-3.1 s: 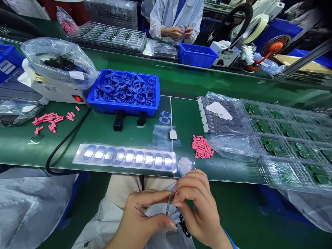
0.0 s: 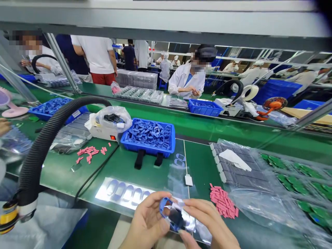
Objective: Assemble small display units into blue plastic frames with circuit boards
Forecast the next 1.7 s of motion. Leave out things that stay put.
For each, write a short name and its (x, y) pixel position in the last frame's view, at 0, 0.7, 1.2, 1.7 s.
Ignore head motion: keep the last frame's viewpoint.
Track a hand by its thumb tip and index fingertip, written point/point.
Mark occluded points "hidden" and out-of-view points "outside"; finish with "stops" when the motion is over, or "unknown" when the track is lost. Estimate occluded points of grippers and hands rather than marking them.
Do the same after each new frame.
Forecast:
blue plastic frame with small display: (172, 214) (165, 228) (164, 230) (163, 232)
left hand: (167, 220)/(168, 194) (166, 243)/(162, 213) unknown
right hand: (183, 230)/(184, 211) (177, 245)/(172, 223) (190, 182)/(187, 173) (192, 186)/(192, 174)

